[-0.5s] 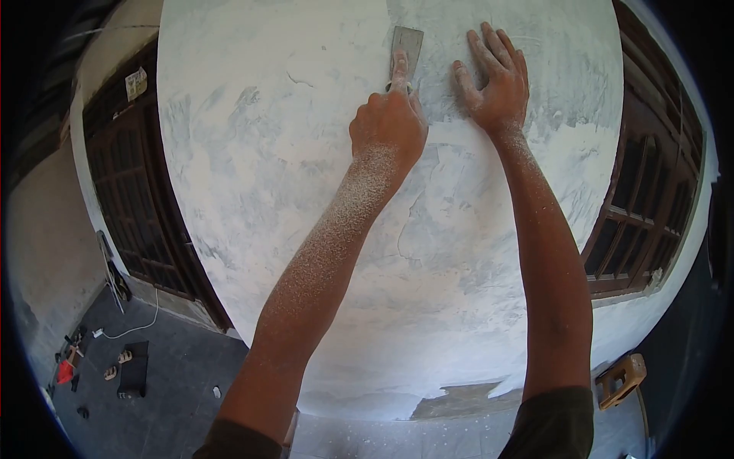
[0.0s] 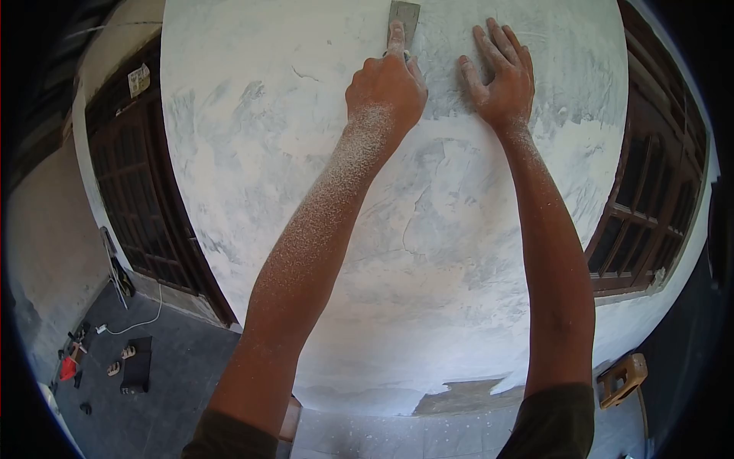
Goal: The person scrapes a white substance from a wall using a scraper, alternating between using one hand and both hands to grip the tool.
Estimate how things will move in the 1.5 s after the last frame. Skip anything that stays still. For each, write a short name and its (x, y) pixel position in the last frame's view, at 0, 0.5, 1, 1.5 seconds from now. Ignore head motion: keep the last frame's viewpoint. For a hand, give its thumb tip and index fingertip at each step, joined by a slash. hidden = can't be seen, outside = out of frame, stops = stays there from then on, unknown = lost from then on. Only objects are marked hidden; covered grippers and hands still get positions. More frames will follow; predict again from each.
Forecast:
metal putty scraper: (401, 29) (398, 48) (397, 70) (396, 44)
left hand: (410, 71)/(391, 35) (405, 86)/(386, 50) (403, 107)/(385, 70) (402, 85)/(384, 48)

